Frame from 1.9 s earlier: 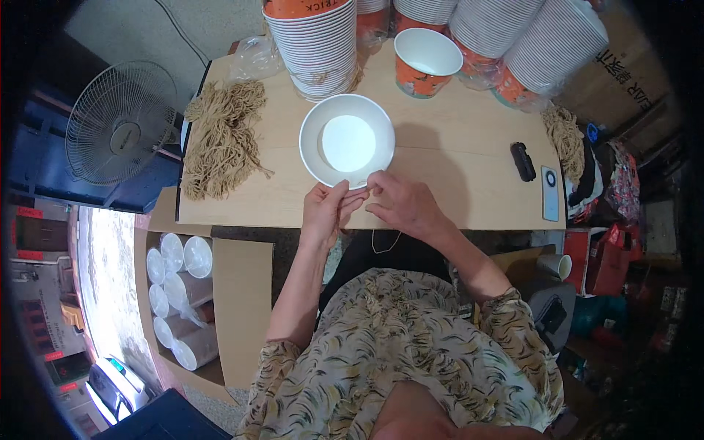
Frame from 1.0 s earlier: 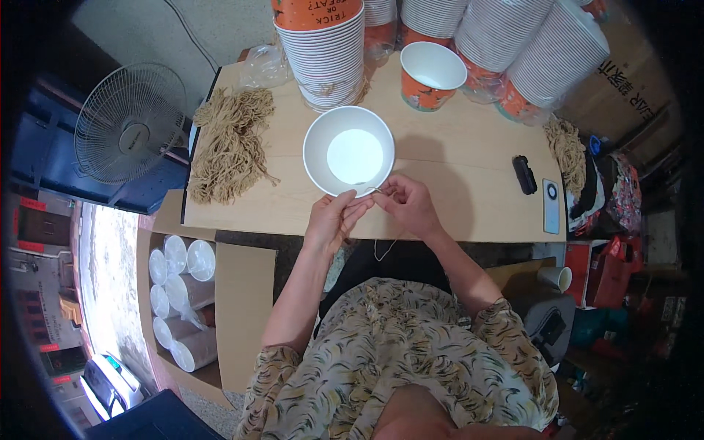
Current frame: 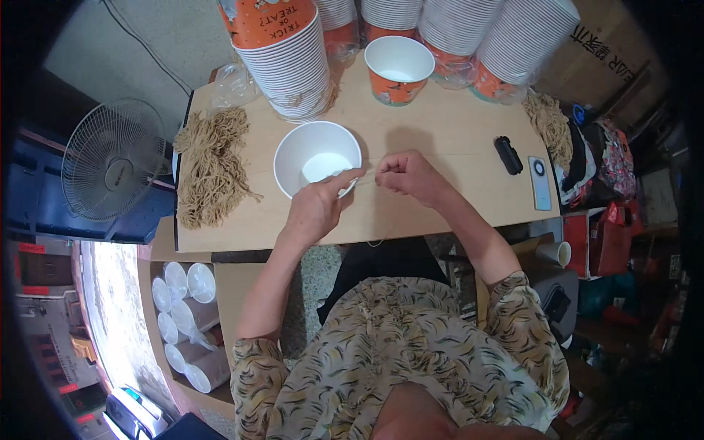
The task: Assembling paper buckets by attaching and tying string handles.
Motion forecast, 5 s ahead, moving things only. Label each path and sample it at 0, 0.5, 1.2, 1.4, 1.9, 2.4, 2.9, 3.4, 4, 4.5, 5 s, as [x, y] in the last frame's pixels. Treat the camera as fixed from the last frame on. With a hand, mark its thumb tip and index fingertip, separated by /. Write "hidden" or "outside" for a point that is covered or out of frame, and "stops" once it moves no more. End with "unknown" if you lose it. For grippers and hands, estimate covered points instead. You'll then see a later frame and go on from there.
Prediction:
left hand: [348, 197]/[358, 174] [365, 187]/[373, 182] [367, 185]/[374, 194] [367, 185]/[374, 195] [364, 184]/[373, 193] [369, 190]/[372, 188] [367, 189]/[365, 177] [369, 192]/[368, 182] [364, 185]/[363, 183] [366, 187]/[367, 183] [370, 193]/[371, 186]
right hand: [379, 181]/[381, 183] [376, 166]/[376, 173] [384, 187]/[384, 180] [382, 185]/[383, 178] [389, 171]/[387, 173] [382, 170]/[381, 173] [376, 177]/[378, 180] [377, 182]/[378, 187] [379, 191]/[379, 184] [378, 193]/[380, 193] [379, 183]/[379, 190]

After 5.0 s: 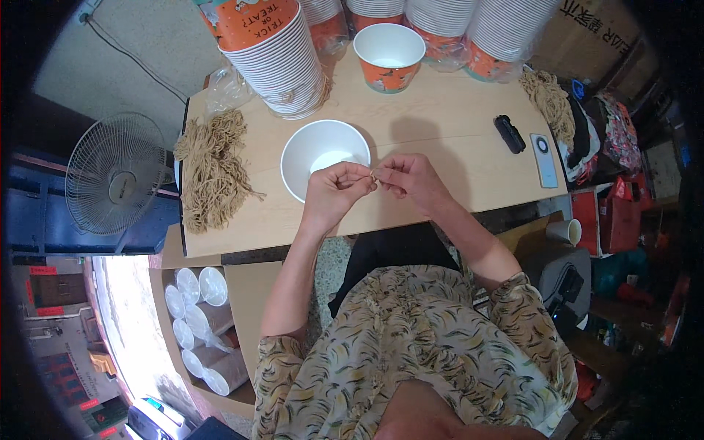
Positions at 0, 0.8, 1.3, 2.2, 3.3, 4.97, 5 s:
paper bucket with white interior: [324, 157] [324, 157] [324, 157] [324, 157] [340, 167] [315, 153] [315, 152]
tan twine string: [374, 176] [375, 176] [374, 179] [375, 173] [395, 198] [383, 128] [383, 125]
left hand: [370, 181]/[370, 174] [370, 181]/[369, 178] [370, 184]/[369, 181] [371, 182]/[371, 177] [382, 209]/[381, 202] [353, 179]/[349, 171] [357, 174]/[354, 165]
right hand: [378, 170]/[379, 178] [378, 163]/[374, 166] [378, 179]/[378, 180] [379, 170]/[380, 176] [408, 196]/[412, 193] [392, 129]/[377, 139] [388, 126]/[372, 136]

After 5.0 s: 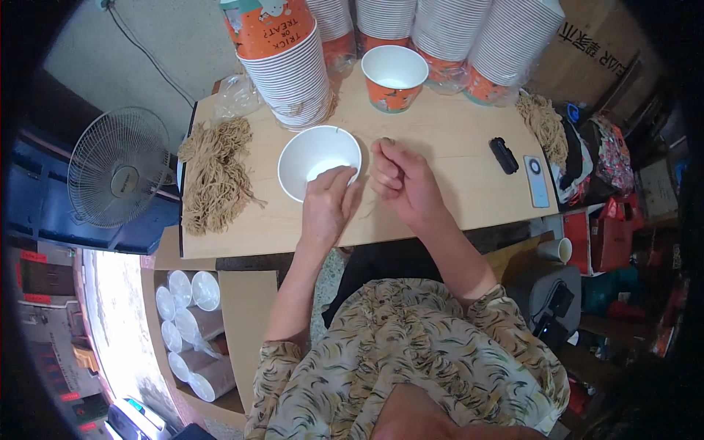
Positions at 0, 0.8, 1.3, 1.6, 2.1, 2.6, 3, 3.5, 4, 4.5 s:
paper bucket with white interior: [319, 163] [325, 167] [325, 167] [325, 167] [310, 166] [331, 194] [336, 199] [338, 190] [330, 180] [327, 178]
tan twine string: [386, 141] [351, 218] [325, 223] [350, 190] [301, 166] [335, 185] [345, 182] [343, 177] [330, 171] [327, 161]
left hand: [358, 187]/[356, 178] [345, 227]/[349, 225] [319, 229]/[319, 228] [317, 224]/[316, 221] [303, 210]/[302, 202] [325, 243]/[324, 235] [327, 245]/[327, 236] [328, 240]/[328, 230] [338, 224]/[335, 203] [330, 223]/[330, 194]
right hand: [390, 141]/[376, 150] [337, 197]/[331, 184] [337, 223]/[336, 220] [358, 187]/[358, 191] [320, 189]/[324, 186] [349, 220]/[353, 218] [353, 230]/[358, 226] [353, 229]/[356, 226] [356, 220]/[351, 219] [353, 205]/[343, 189]

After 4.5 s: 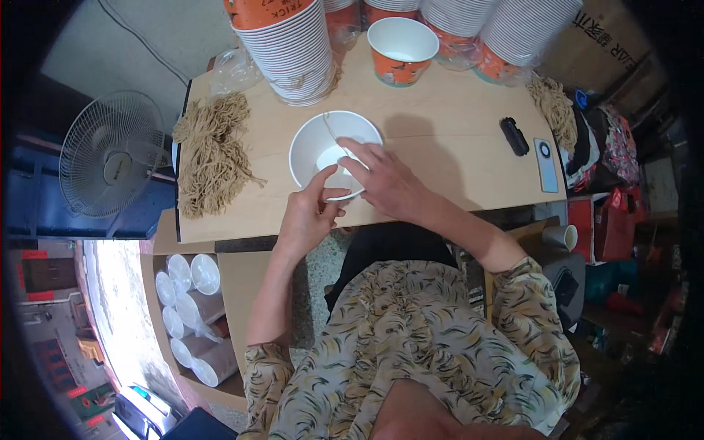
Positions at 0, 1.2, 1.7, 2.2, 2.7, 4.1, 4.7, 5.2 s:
paper bucket with white interior: [334, 154] [340, 149] [339, 149] [347, 148] [347, 145] [354, 144] stops
tan twine string: [334, 136] [338, 149] [339, 149] [343, 145] [345, 144] [362, 131] [371, 128] [374, 131]
left hand: [337, 202]/[337, 171] [346, 200]/[347, 170] [343, 202]/[346, 170] [361, 196]/[357, 170] [353, 183]/[353, 169] [353, 177]/[362, 177] [358, 180]/[359, 175] [355, 175]/[348, 166]
right hand: [362, 183]/[351, 166] [360, 191]/[347, 195] [365, 195]/[354, 197] [365, 205]/[359, 206] [379, 194]/[375, 187] [368, 152]/[369, 154] [359, 155]/[362, 160] [357, 162]/[363, 167]

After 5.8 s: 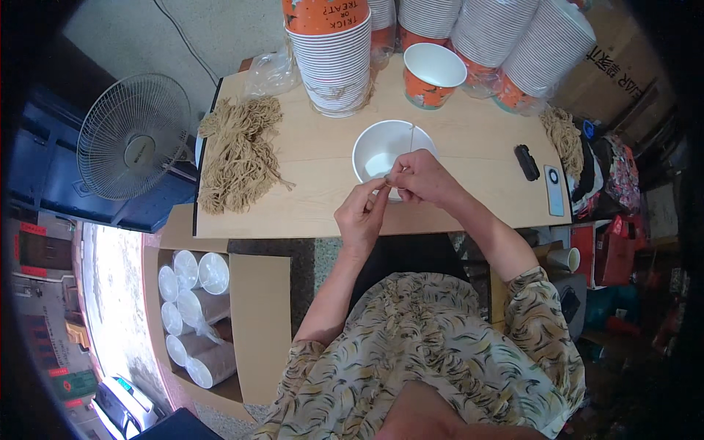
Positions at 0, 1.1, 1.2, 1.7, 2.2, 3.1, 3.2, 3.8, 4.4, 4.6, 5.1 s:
right hand: [388, 178]/[396, 184] [395, 181]/[399, 184] [393, 179]/[396, 182] [397, 184]/[395, 184] [402, 178]/[397, 175] [404, 191]/[403, 187] stops

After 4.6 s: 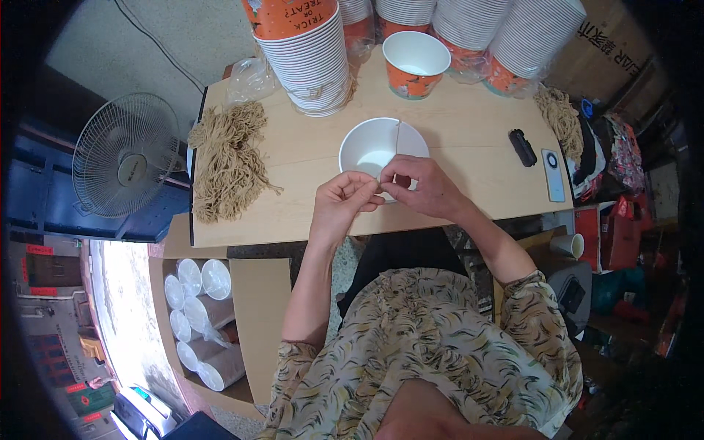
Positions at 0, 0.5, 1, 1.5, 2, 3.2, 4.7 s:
left hand: [373, 183]/[374, 180] [368, 184]/[372, 182] [373, 185]/[376, 182] [379, 190]/[381, 184] [375, 188]/[378, 184] [376, 186]/[373, 184] [387, 186]/[389, 179]
right hand: [387, 187]/[387, 181] [387, 187]/[388, 183] [385, 183]/[387, 181] [386, 184]/[387, 186] [384, 175]/[382, 178] [394, 182]/[395, 183] [390, 165]/[388, 164]

